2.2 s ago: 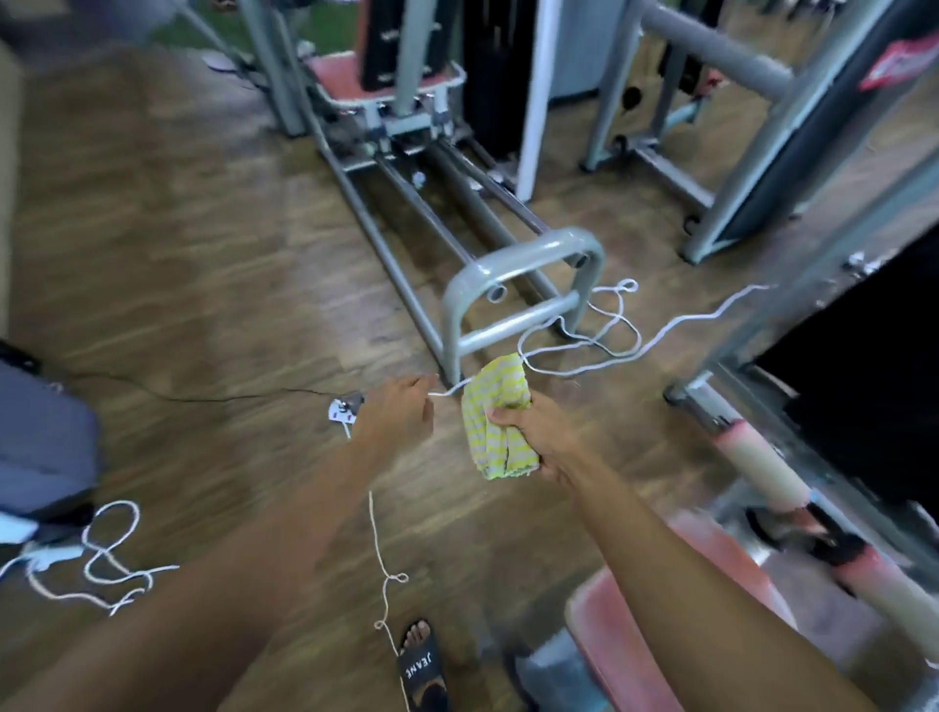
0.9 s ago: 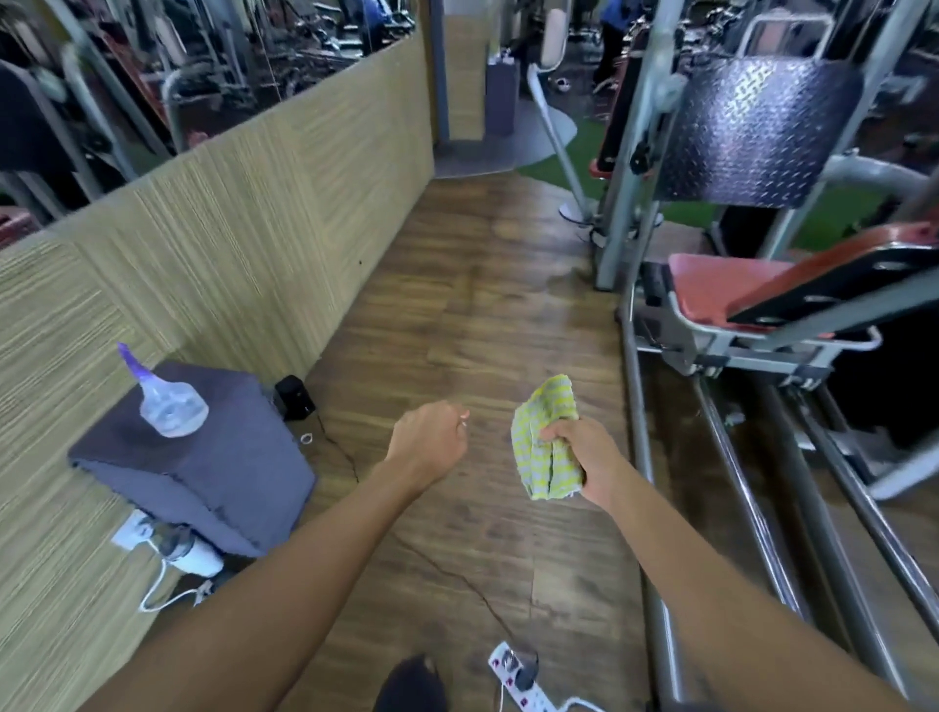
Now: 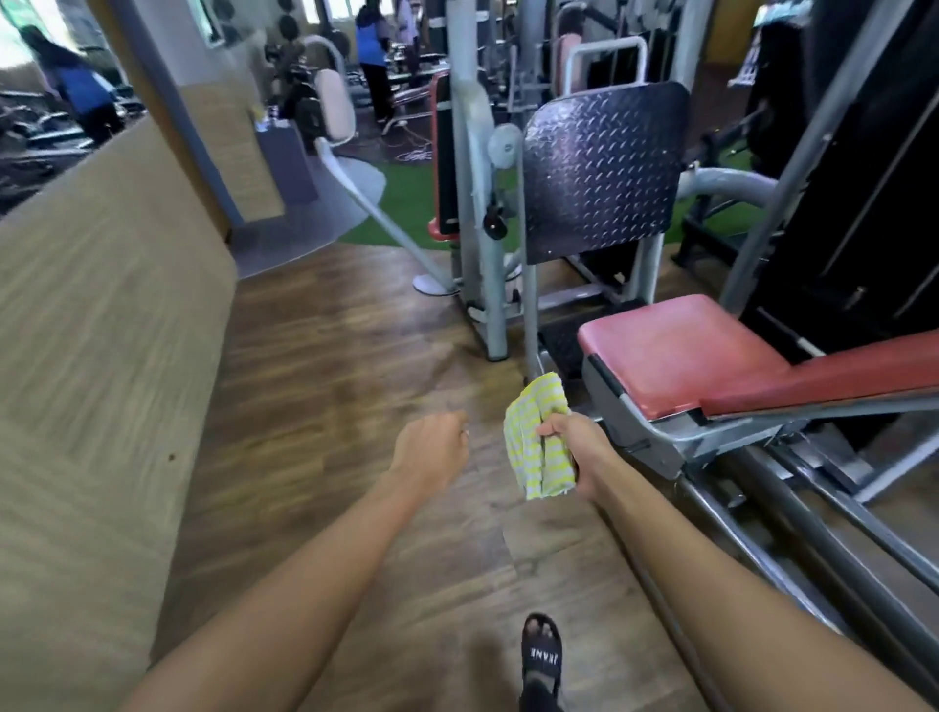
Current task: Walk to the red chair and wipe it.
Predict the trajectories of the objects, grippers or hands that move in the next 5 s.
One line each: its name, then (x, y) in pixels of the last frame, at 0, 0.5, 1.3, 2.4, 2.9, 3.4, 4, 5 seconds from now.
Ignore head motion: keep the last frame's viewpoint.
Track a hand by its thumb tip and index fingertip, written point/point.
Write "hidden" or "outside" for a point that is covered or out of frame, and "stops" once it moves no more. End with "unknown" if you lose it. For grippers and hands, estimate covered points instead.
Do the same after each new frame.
yellow and white striped rag: (538, 437) (608, 287) (662, 353) (663, 385) (709, 374) (759, 361) (744, 337) (675, 353)
left hand: (462, 429)/(464, 430) (561, 268)/(565, 271) (632, 336)/(644, 336) (647, 356)/(654, 347) (685, 343)/(694, 333) (705, 336)/(712, 326) (689, 326)/(697, 318) (660, 328)/(668, 321)
right hand: (543, 435)/(530, 425) (607, 283)/(602, 285) (658, 360)/(666, 350) (646, 381)/(663, 374) (695, 368)/(716, 365) (746, 352)/(771, 356) (728, 331)/(745, 327) (660, 349)/(675, 344)

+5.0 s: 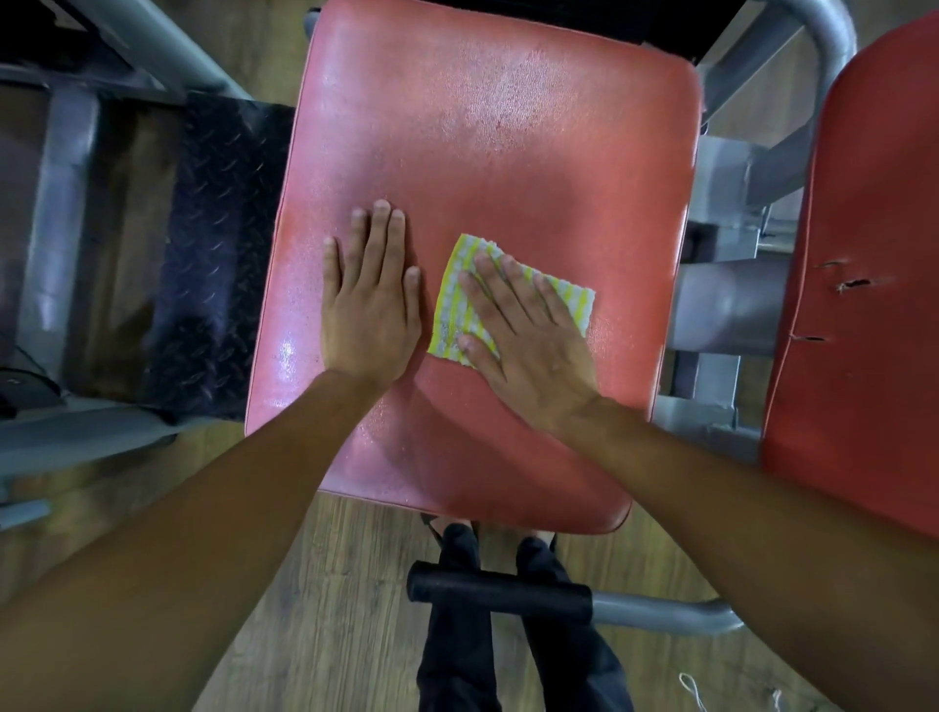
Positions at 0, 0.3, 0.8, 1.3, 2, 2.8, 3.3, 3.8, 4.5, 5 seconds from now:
yellow and white striped rag: (509, 308) (499, 359) (504, 395) (485, 391) (441, 421) (387, 383) (418, 263) (441, 139) (412, 61) (374, 47)
left hand: (403, 268)/(386, 213) (403, 267)/(385, 214) (462, 344)/(438, 299) (514, 360)/(443, 342) (494, 421)/(459, 367) (431, 391)/(422, 329) (463, 264)/(456, 203) (487, 139)/(475, 76) (457, 38)/outside (412, 23)/outside
right hand: (471, 334)/(476, 272) (460, 392)/(466, 329) (572, 316)/(568, 271) (572, 307)/(572, 259) (553, 310)/(578, 260) (550, 287)/(566, 244) (563, 184)/(588, 135) (536, 97)/(562, 50) stops

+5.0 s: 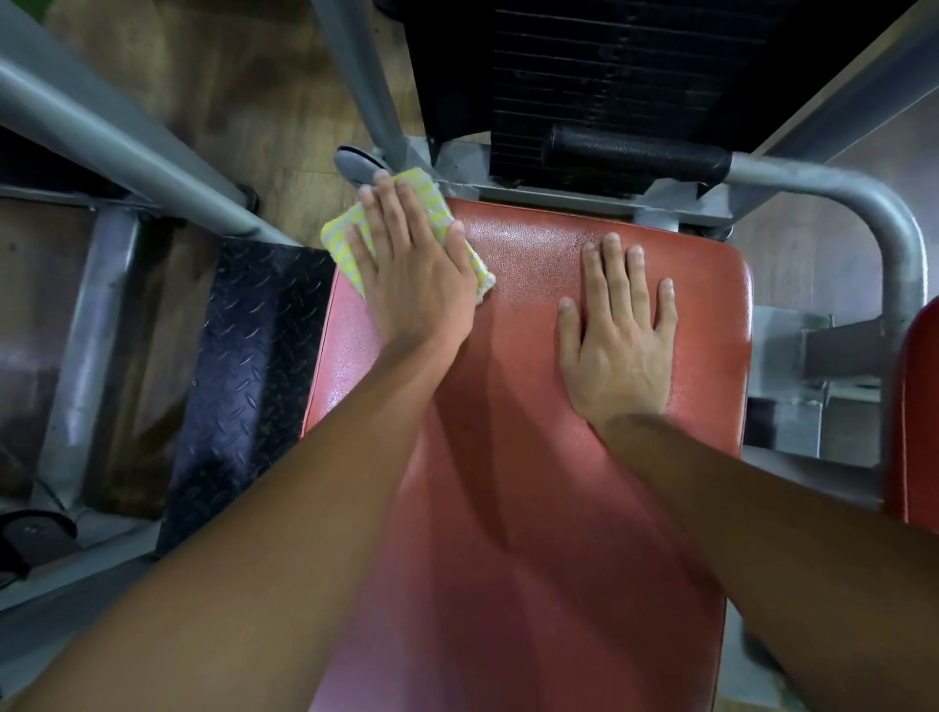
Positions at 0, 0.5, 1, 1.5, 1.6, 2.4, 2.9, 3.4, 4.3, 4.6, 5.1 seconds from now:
yellow and white striped rag: (406, 247) (381, 332) (365, 462) (341, 577) (335, 602) (350, 696) (452, 594) (491, 580) (499, 573) (504, 639) hidden
left hand: (446, 227)/(389, 188) (415, 313)/(348, 288) (401, 437)/(331, 411) (377, 555)/(304, 531) (372, 577)/(298, 552) (365, 653)/(293, 657) (501, 563)/(432, 528) (375, 590)/(343, 535) (376, 587)/(351, 528) (315, 610)/(306, 544) unknown
right hand: (575, 301)/(601, 249) (575, 300)/(602, 245) (484, 426)/(486, 365) (485, 513)/(487, 453) (485, 513)/(485, 452) (485, 515)/(485, 452) (550, 496)/(541, 452) (431, 613)/(464, 516) (479, 571)/(471, 510) (512, 576)/(466, 589) unknown

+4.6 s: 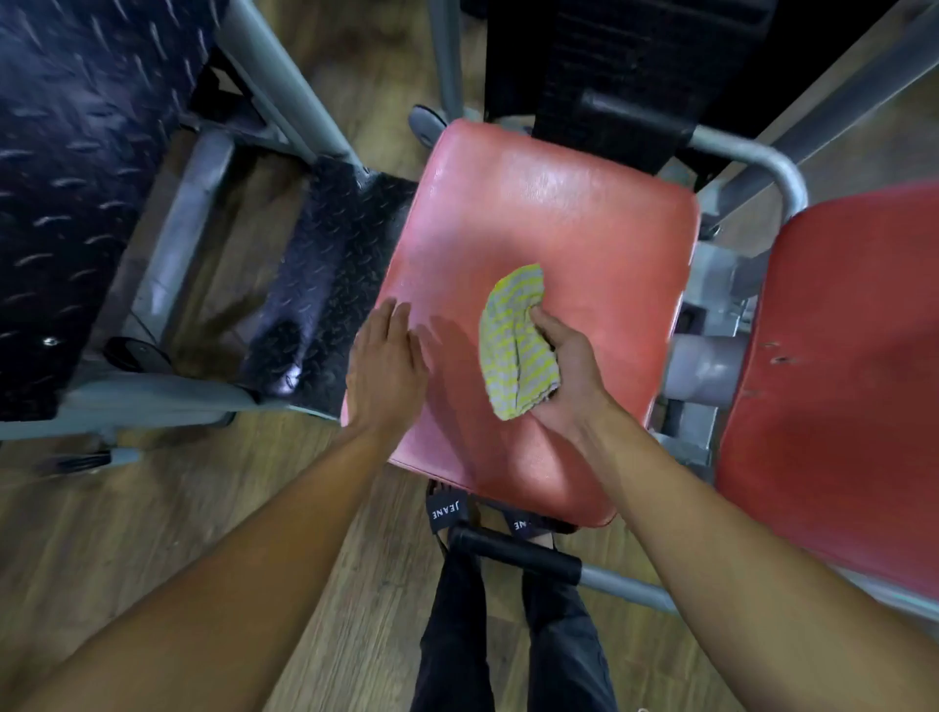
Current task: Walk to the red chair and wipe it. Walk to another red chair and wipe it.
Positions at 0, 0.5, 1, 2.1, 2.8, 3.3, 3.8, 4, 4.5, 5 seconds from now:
yellow and white striped rag: (516, 344) (310, 379) outside hidden hidden hidden outside outside outside outside
left hand: (407, 332)/(401, 305) (116, 391)/(138, 349) unknown
right hand: (526, 311)/(501, 309) (287, 398)/(254, 354) unknown

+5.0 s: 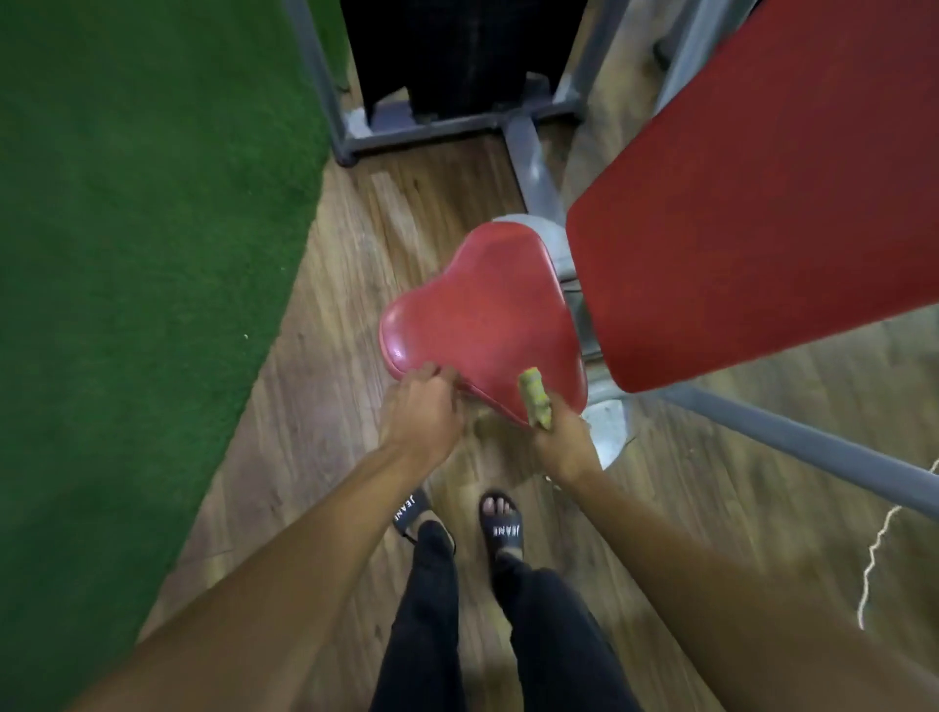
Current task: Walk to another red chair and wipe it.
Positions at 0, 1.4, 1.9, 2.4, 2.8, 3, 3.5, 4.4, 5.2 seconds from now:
yellow and white striped rag: (536, 398) (520, 245) (481, 247) (512, 330) (522, 349) (528, 356) (521, 359) (476, 371) (420, 321)
left hand: (447, 391)/(458, 375) (444, 312)/(427, 282) (442, 312)/(424, 282) (440, 311)/(425, 281) (450, 320)/(435, 289) (484, 345)/(474, 307) (550, 336)/(506, 324) (515, 369)/(492, 336) (451, 311)/(424, 283)
right hand: (533, 399)/(519, 398) (498, 257)/(504, 228) (460, 268)/(453, 241) (495, 354)/(486, 320) (511, 348)/(498, 329) (539, 308)/(522, 306) (541, 295)/(525, 296) (531, 341)/(533, 310) (529, 342)/(533, 311)

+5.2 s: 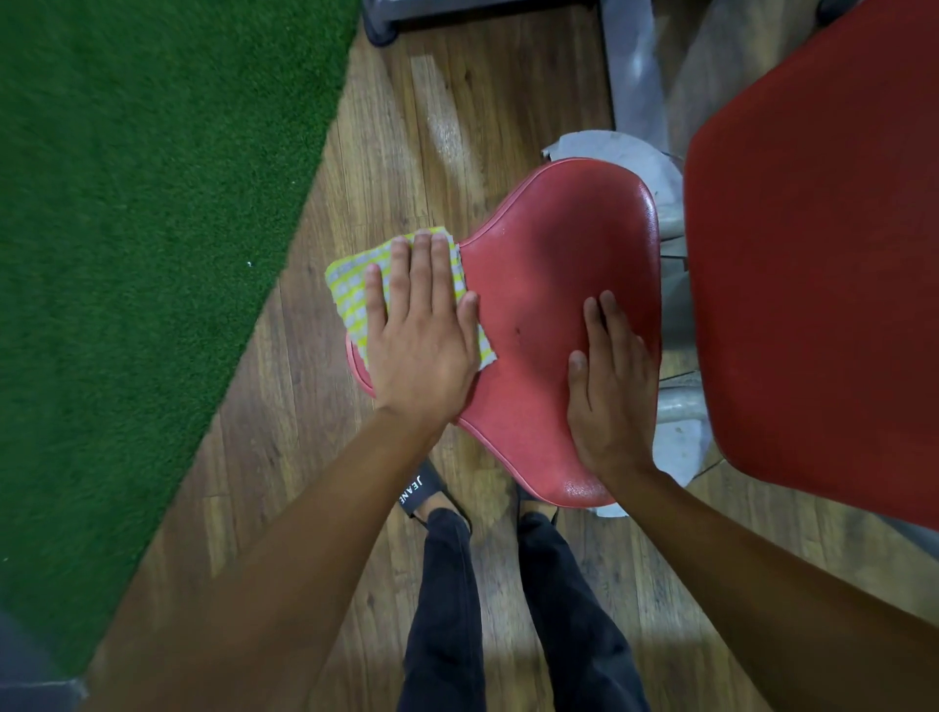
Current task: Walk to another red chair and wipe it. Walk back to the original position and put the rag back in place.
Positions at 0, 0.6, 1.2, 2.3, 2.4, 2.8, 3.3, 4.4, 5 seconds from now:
yellow and white striped rag: (411, 304) (508, 323) (513, 340) (487, 347) (414, 374) outside hidden hidden hidden
left hand: (461, 293)/(425, 240) (564, 323)/(541, 263) (408, 332)/(393, 274) (331, 316)/(322, 259) (274, 340)/(267, 284) outside unknown
right hand: (582, 353)/(597, 302) (596, 350)/(598, 302) (447, 372)/(501, 306) (495, 317)/(436, 317) (407, 371)/(367, 353) outside unknown

